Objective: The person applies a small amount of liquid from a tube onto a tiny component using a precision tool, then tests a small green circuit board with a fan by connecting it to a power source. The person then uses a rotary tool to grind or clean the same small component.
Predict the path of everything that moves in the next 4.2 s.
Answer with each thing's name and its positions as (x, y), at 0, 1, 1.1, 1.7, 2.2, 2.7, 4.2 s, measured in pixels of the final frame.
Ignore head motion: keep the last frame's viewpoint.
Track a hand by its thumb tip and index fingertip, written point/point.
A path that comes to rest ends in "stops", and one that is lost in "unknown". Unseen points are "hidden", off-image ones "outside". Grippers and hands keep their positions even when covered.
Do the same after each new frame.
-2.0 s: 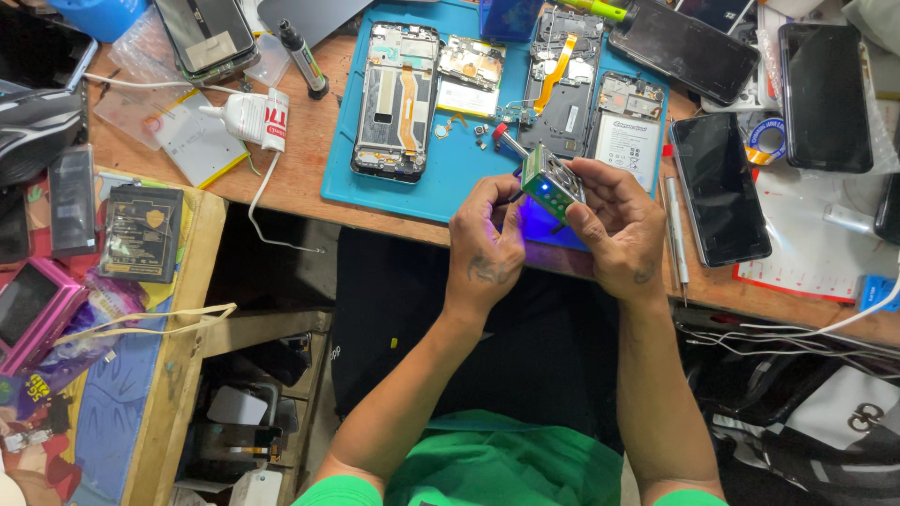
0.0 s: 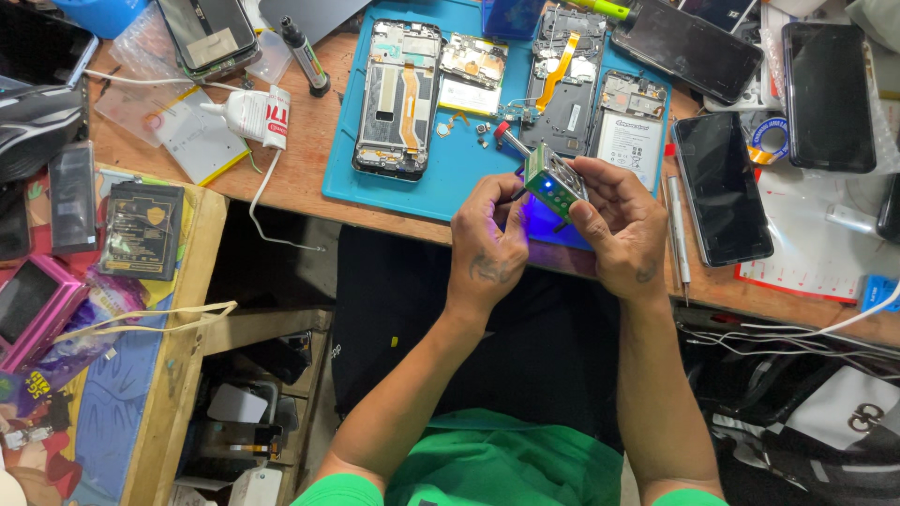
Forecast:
green UV lamp board with fan: (554, 181) (584, 172) (582, 173) stops
tiny black component: (525, 198) (530, 206) (529, 213) (528, 214) (527, 215) (529, 216) (526, 223)
left hand: (535, 193)/(531, 186) (527, 208)/(524, 201) (526, 211)/(523, 207) (505, 223)/(517, 209) (526, 221)/(525, 208) (525, 220)/(523, 211) (516, 228)/(525, 218)
right hand: (576, 204)/(580, 162) (618, 197)/(631, 143) (616, 197)/(630, 142) (614, 195)/(630, 139) (614, 195)/(629, 138) (614, 196)/(631, 139) (601, 198)/(628, 139)

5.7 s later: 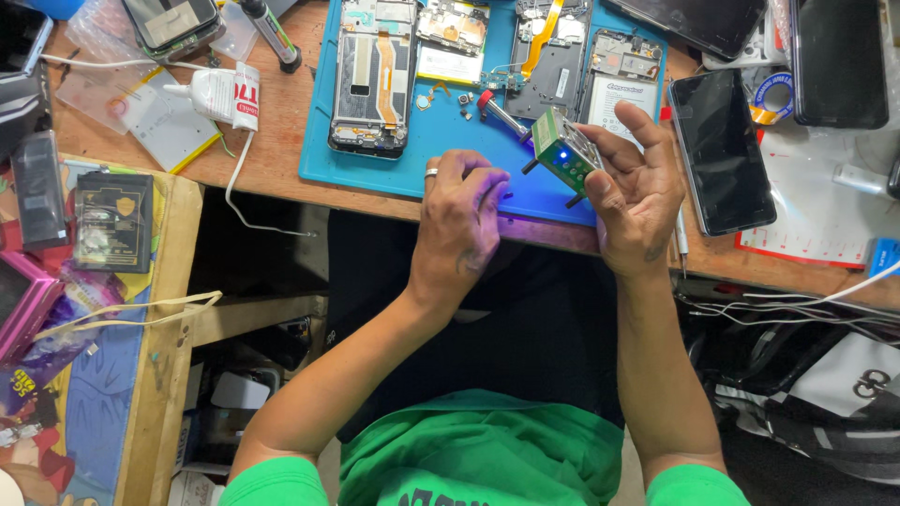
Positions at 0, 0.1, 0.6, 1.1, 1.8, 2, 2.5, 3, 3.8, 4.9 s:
green UV lamp board with fan: (567, 150) (568, 151) (565, 150) (519, 171) (516, 180) (516, 182) (517, 186) (522, 180) (523, 176) (554, 159)
left hand: (504, 188)/(503, 179) (503, 190)/(502, 177) (494, 181)/(495, 173) (452, 197)/(476, 141) (479, 217)/(487, 149) (477, 218)/(486, 151) (481, 222)/(488, 150) (486, 211)/(480, 154) (487, 208)/(474, 200) (507, 198)/(503, 183)
right hand: (593, 177)/(621, 110) (593, 178)/(621, 111) (589, 176)/(618, 109) (520, 212)/(558, 128) (523, 224)/(550, 139) (523, 225)/(549, 140) (526, 227)/(554, 139) (515, 225)/(561, 140) (530, 212)/(565, 135) (580, 182)/(579, 141)

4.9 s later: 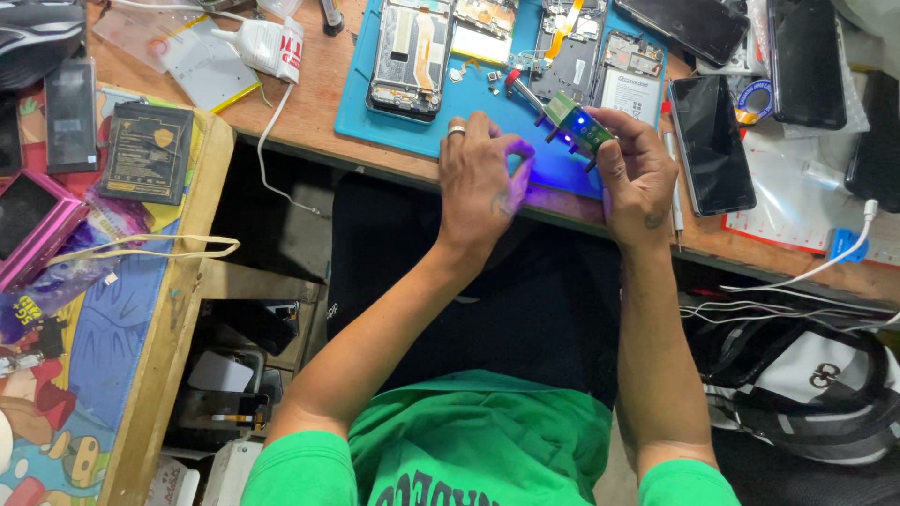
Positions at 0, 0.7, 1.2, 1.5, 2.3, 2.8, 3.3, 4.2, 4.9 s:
green UV lamp board with fan: (578, 128) (564, 114) stops
left hand: (530, 166)/(528, 151) (537, 129)/(540, 123) stops
right hand: (603, 145)/(600, 114) (584, 141)/(593, 101) stops

